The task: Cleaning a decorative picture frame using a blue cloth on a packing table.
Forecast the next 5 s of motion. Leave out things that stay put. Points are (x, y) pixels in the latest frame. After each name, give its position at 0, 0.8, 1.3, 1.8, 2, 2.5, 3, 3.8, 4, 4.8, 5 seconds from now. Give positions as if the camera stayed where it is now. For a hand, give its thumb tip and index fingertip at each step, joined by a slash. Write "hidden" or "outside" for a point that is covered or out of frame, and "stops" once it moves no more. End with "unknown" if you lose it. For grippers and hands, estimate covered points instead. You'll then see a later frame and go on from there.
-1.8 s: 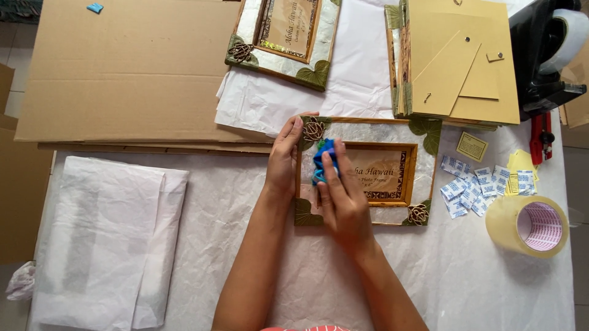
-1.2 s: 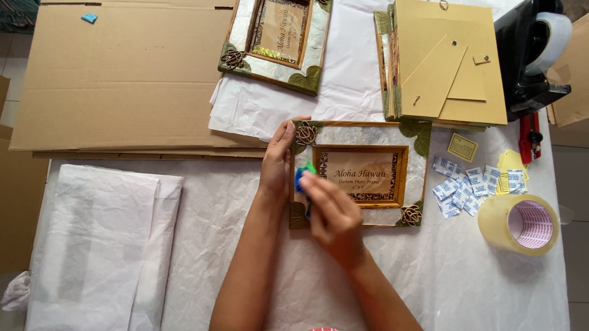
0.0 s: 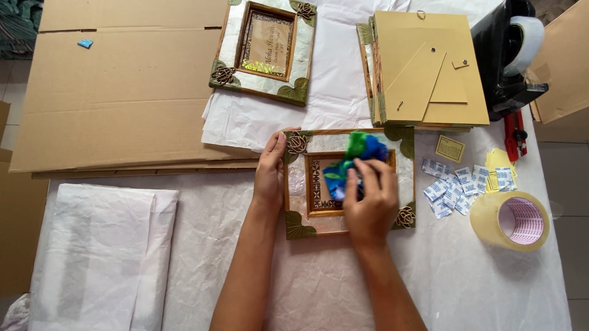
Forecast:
decorative picture frame with green corners: (350, 182) (351, 182) (351, 181) (352, 180) (353, 180) (353, 180) (353, 182) (351, 186) (347, 181) (338, 183) (339, 180)
blue and green cloth: (354, 165) (333, 189) (316, 189) (331, 182) (344, 180) (318, 179) (354, 175) (308, 194) (319, 188) (319, 184) (339, 181)
left hand: (282, 133)/(295, 127) (285, 134)/(298, 126) (285, 132)/(298, 125) (285, 133)/(298, 126) (283, 133)/(295, 126) (287, 133)/(300, 126) (283, 135)/(294, 127) (286, 139)/(303, 124) (286, 135)/(293, 122) (270, 137)/(288, 128) (269, 139)/(278, 128)
right hand: (354, 171)/(356, 163) (356, 180)/(351, 168) (312, 190)/(321, 179) (339, 188)/(329, 177) (352, 184)/(341, 179) (314, 188)/(313, 168) (362, 176)/(358, 164) (316, 196)/(302, 185) (329, 189)/(317, 178) (325, 192)/(320, 179) (352, 182)/(341, 173)

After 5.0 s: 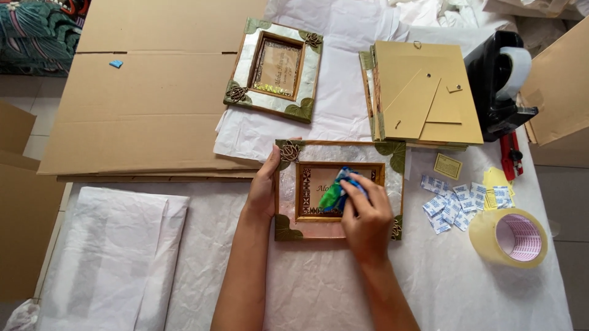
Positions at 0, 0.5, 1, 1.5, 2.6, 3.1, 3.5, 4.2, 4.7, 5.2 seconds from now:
blue and green cloth: (340, 190) (329, 190) (312, 196) (365, 174) (361, 170) (350, 170) (368, 171) (344, 169) (364, 185) (344, 168)
left hand: (275, 150)/(283, 141) (275, 140)/(287, 130) (278, 139)/(291, 128) (280, 142)/(292, 130) (280, 141)/(293, 129) (278, 142)/(291, 130) (280, 144)/(301, 133) (280, 141)/(293, 130) stops
right hand: (351, 192)/(341, 183) (330, 201)/(322, 195) (313, 203)/(305, 196) (364, 184)/(364, 167) (366, 183)/(368, 154) (358, 188)/(355, 157) (374, 191)/(380, 158) (339, 187)/(348, 157) (365, 187)/(355, 185) (346, 192)/(347, 162)

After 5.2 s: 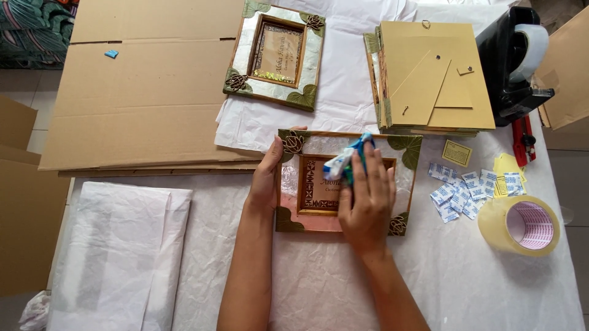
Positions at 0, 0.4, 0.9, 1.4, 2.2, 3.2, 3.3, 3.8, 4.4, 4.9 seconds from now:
blue and green cloth: (349, 159) (335, 163) (366, 154) (355, 158) (391, 159) (373, 154) (364, 154) (393, 154) (337, 159) (376, 152)
left hand: (282, 133)/(295, 119) (283, 136)/(299, 121) (285, 141)/(310, 130) (283, 144)/(308, 133) (286, 138)/(302, 123) (287, 136)/(304, 123) (296, 136)/(314, 122) (285, 138)/(309, 127) (291, 135)/(309, 119) (287, 138)/(312, 127)
right hand: (352, 184)/(352, 153) (328, 190)/(324, 166) (338, 182)/(355, 156) (332, 188)/(351, 160) (362, 180)/(389, 155) (347, 180)/(366, 153) (335, 184)/(355, 155) (367, 178)/(390, 152) (311, 194)/(322, 162) (356, 175)/(371, 149)

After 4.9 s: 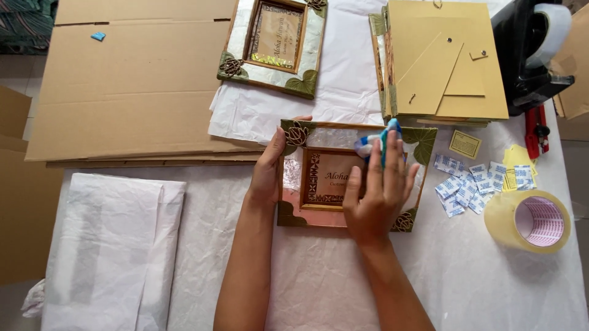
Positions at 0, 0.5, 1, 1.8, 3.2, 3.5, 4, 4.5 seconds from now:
blue and green cloth: (379, 143) (347, 150) (333, 153) (290, 193) (296, 208) (302, 215) (313, 214) (323, 214)
left hand: (284, 127)/(310, 115) (287, 127)/(316, 115) (290, 130)/(307, 113) (288, 125)/(309, 115) (282, 123)/(304, 115) (281, 124)/(305, 115) (277, 124)/(298, 113) (270, 124)/(296, 113)
right hand: (357, 168)/(374, 140) (336, 178)/(345, 151) (311, 188)/(315, 157) (290, 215)/(279, 209) (305, 220)/(305, 233) (312, 222)/(313, 233) (300, 220)/(297, 228) (312, 220)/(312, 219)

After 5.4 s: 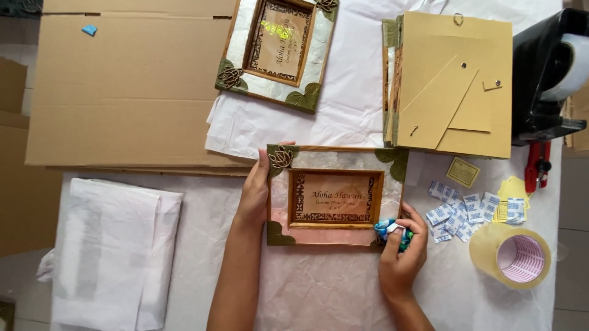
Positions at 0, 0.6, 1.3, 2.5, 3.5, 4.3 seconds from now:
decorative picture frame with green corners: (336, 197) (335, 198) (338, 196) (334, 195) (324, 196) (323, 195)
blue and green cloth: (392, 233) (399, 230) (400, 228) (402, 225) (338, 191) (332, 161)
left hand: (262, 147)/(291, 142) (276, 151)/(279, 148) (272, 152)/(288, 149) (273, 151)/(292, 160) (258, 159)/(277, 148) (263, 159)/(281, 147)
right hand: (399, 229)/(398, 223) (413, 225)/(408, 223) (410, 227)/(410, 221) (408, 224)/(412, 214) (337, 208)/(331, 190) (326, 171)/(318, 157)

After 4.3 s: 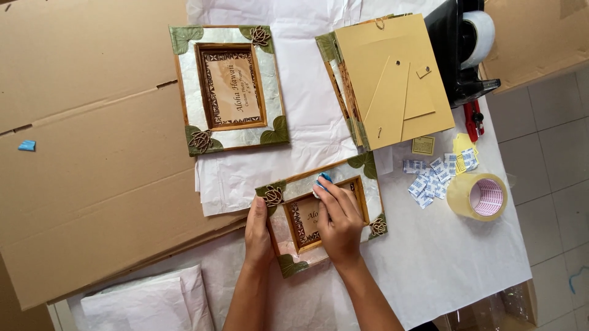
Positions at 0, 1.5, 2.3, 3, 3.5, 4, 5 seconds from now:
decorative picture frame with green corners: (324, 212) (324, 211) (332, 222) (322, 205) (329, 214) (330, 211) (337, 211)
blue and green cloth: (323, 184) (345, 193) (386, 198) (377, 197) (388, 205) (389, 197) (396, 198)
left hand: (261, 203)/(269, 183) (255, 201)/(258, 183) (265, 220)/(266, 194) (253, 204)/(256, 181) (250, 200)/(253, 179) (256, 201)/(257, 179) (271, 212)/(265, 185)
right hand: (321, 194)/(311, 186) (350, 191)/(340, 189) (391, 204)/(393, 187) (382, 205)/(379, 195) (392, 208)/(386, 201) (374, 198)/(387, 194) (391, 203)/(396, 187)

